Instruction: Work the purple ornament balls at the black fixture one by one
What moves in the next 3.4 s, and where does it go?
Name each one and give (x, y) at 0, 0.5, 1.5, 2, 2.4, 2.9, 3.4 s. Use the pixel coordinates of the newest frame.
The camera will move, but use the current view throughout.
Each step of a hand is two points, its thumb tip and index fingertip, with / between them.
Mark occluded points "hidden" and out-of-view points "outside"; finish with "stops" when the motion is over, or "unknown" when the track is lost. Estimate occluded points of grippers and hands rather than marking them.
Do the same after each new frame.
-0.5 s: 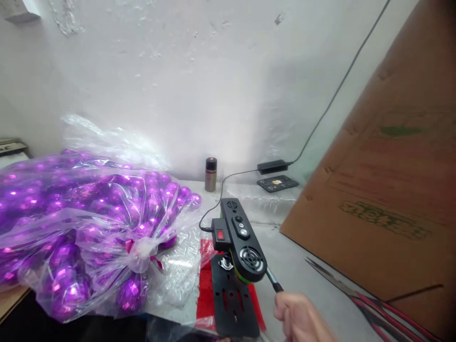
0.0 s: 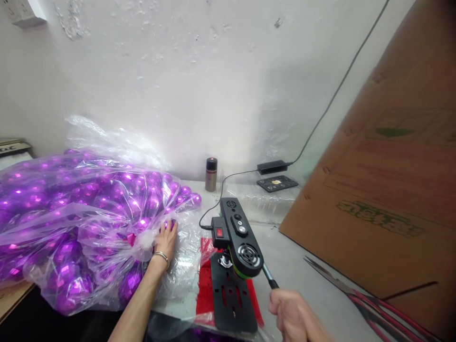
purple faceted ornament ball: (169, 228) (191, 263) (208, 283) (221, 286) (222, 286) (215, 284) (213, 283)
left hand: (170, 235)/(178, 222) (194, 274)/(196, 250) (206, 277)/(202, 265) (228, 297)/(214, 264) (228, 297)/(214, 264) (216, 284)/(207, 264) (210, 279)/(206, 263)

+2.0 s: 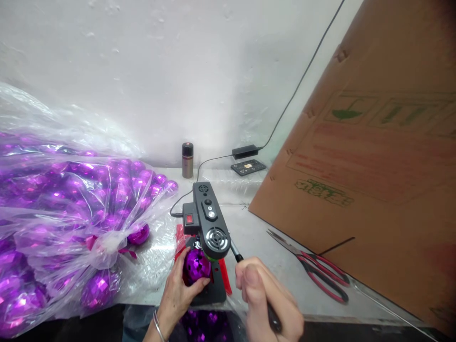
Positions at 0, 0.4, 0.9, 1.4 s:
left hand: (202, 275)/(190, 247) (202, 275)/(190, 247) (191, 266)/(184, 248) (185, 263)/(183, 247)

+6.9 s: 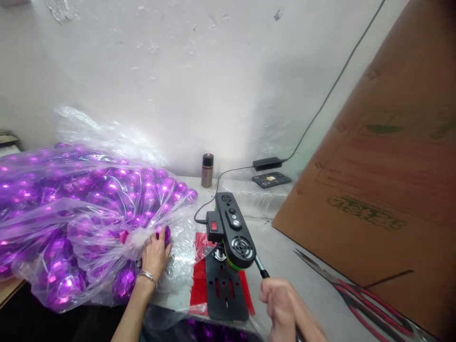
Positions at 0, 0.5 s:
purple faceted ornament ball: (163, 236) (178, 239)
left hand: (165, 236)/(164, 227) (183, 239)/(173, 230)

